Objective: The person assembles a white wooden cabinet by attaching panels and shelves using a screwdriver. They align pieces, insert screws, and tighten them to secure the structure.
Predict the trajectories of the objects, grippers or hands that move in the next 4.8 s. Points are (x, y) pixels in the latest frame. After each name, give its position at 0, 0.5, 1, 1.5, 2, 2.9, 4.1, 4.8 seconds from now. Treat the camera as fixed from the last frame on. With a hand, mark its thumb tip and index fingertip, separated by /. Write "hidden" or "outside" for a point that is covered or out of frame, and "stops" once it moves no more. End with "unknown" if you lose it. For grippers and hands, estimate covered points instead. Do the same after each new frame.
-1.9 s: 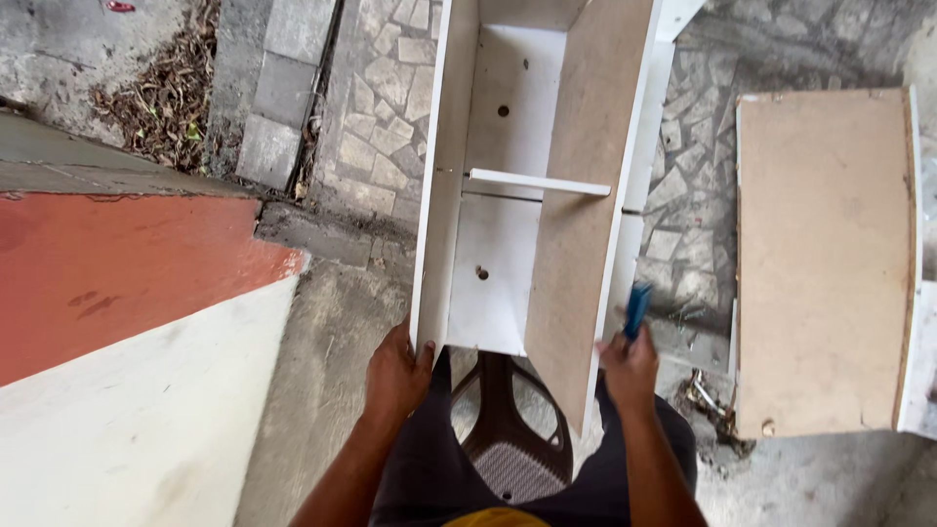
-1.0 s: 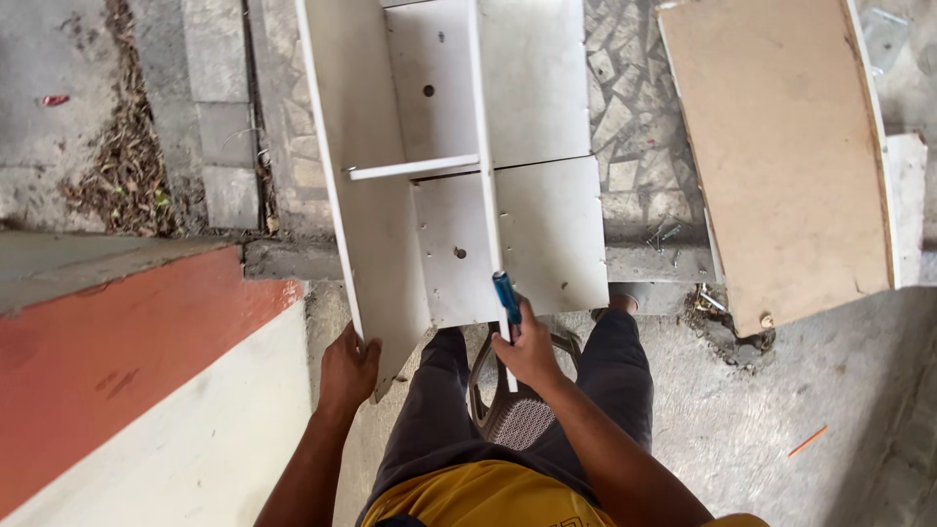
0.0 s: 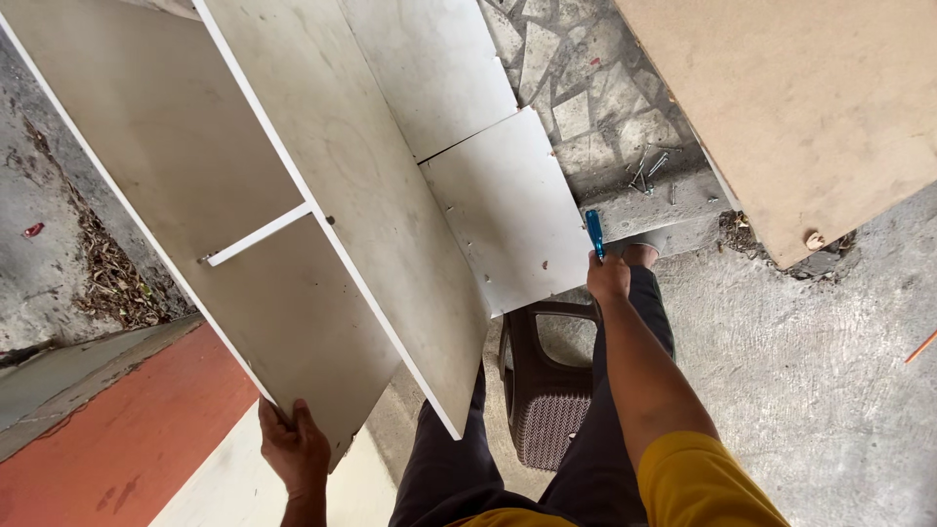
white wooden cabinet frame: (293, 205) (300, 190) (293, 203) (312, 206) (281, 200) (240, 215) (212, 231) (281, 284)
blue-handled screwdriver: (596, 239) (623, 242) (725, 245) outside (912, 242) (211, 75) (262, 104) (401, 231)
white panel with a round hole: (505, 217) (521, 214) (574, 214) (794, 174) (785, 89) (733, 69) stops
left hand: (298, 401)/(268, 384) (309, 387)/(284, 374) (304, 390)/(276, 373) (304, 392)/(277, 376) (300, 392)/(277, 377) (291, 421)/(277, 402) (227, 421)/(220, 404) (165, 432)/(152, 406)
right hand: (588, 244)/(598, 255) (617, 248)/(627, 264) (720, 261)/(726, 278) (926, 313)/(904, 332) (864, 242)/(854, 252) (207, 138)/(241, 97) (247, 171)/(252, 124) (349, 265)/(375, 240)

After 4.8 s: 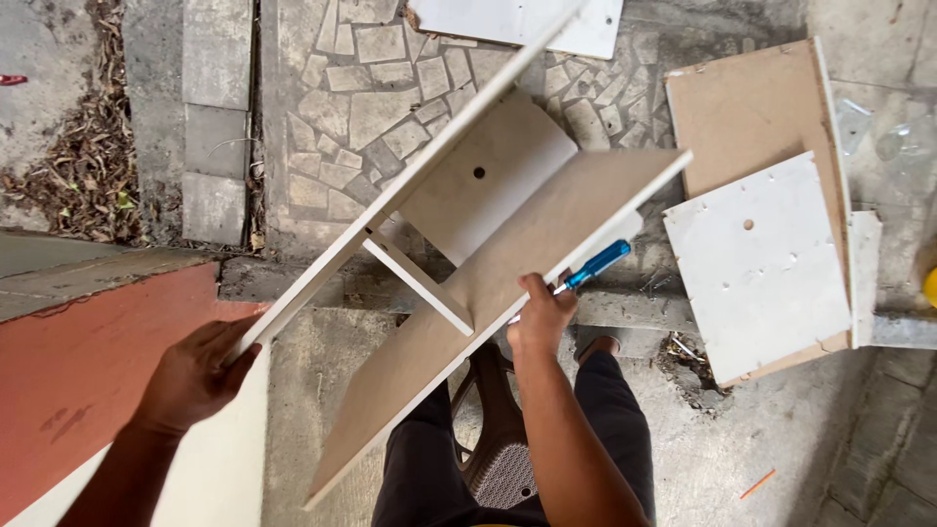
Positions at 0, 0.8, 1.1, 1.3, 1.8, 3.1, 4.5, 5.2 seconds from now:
white wooden cabinet frame: (461, 263) (510, 227) (488, 221) (484, 215) (489, 211) (540, 292) (520, 325) (578, 262)
blue-handled screwdriver: (586, 272) (590, 304) (654, 313) (713, 315) (746, 241) (714, 370) (639, 276) (684, 279)
left hand: (259, 347)/(260, 315) (317, 172)/(314, 146) (333, 167)/(327, 124) (344, 165)/(334, 128) (353, 178)/(321, 138) (424, 174)/(384, 153) (451, 352)/(398, 328) (508, 190)/(466, 120)
right hand: (524, 277)/(544, 267) (555, 279)/(561, 285) (626, 305)/(618, 310) (694, 299)/(692, 309) (718, 243)/(700, 245) (673, 380)/(671, 372) (643, 293)/(657, 269) (664, 304)/(678, 316)

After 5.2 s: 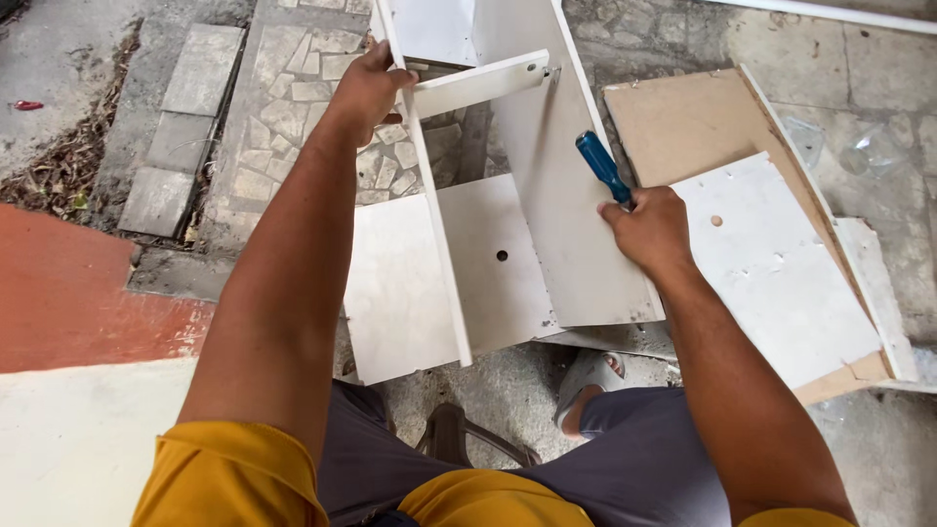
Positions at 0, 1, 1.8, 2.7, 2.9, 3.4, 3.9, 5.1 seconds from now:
white wooden cabinet frame: (498, 168) (528, 217) (532, 221) (540, 219) (528, 206) (519, 188) (512, 198) (508, 208)
blue-handled screwdriver: (608, 176) (657, 238) (646, 311) (640, 312) (632, 308) (609, 306) (532, 339) (534, 308)
left hand: (415, 75)/(383, 43) (498, 319)/(445, 255) (477, 322)/(450, 273) (500, 323)/(440, 277) (586, 339)/(578, 266) (614, 266)/(627, 216) (602, 259)/(616, 211) unknown
right hand: (599, 213)/(620, 230) (662, 255)/(637, 265) (623, 308)/(625, 309) (619, 312)/(625, 309) (620, 318)/(620, 305) (609, 327)/(608, 325) (564, 372)/(569, 373) (551, 343)/(555, 352)

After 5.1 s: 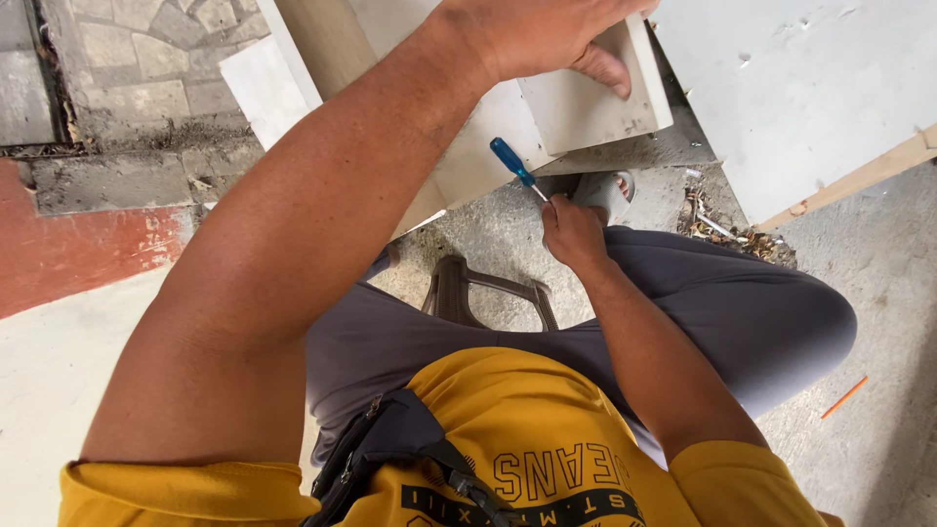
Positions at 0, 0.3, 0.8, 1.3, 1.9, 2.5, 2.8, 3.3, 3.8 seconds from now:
white wooden cabinet frame: (441, 37) (443, 41) (434, 29) (425, 31) (414, 22) (422, 8) outside outside outside
blue-handled screwdriver: (518, 168) (486, 176) (492, 182) (487, 178) (410, 73) (419, 77) (563, 255) (617, 241) (632, 166)
right hand: (544, 206)/(551, 215) (520, 218)/(527, 223) (522, 220)/(521, 229) (508, 213)/(509, 222) (482, 156)/(484, 170) (478, 161)/(484, 182) (581, 286)/(591, 307) (644, 163)/(642, 161) (656, 118)/(658, 158)

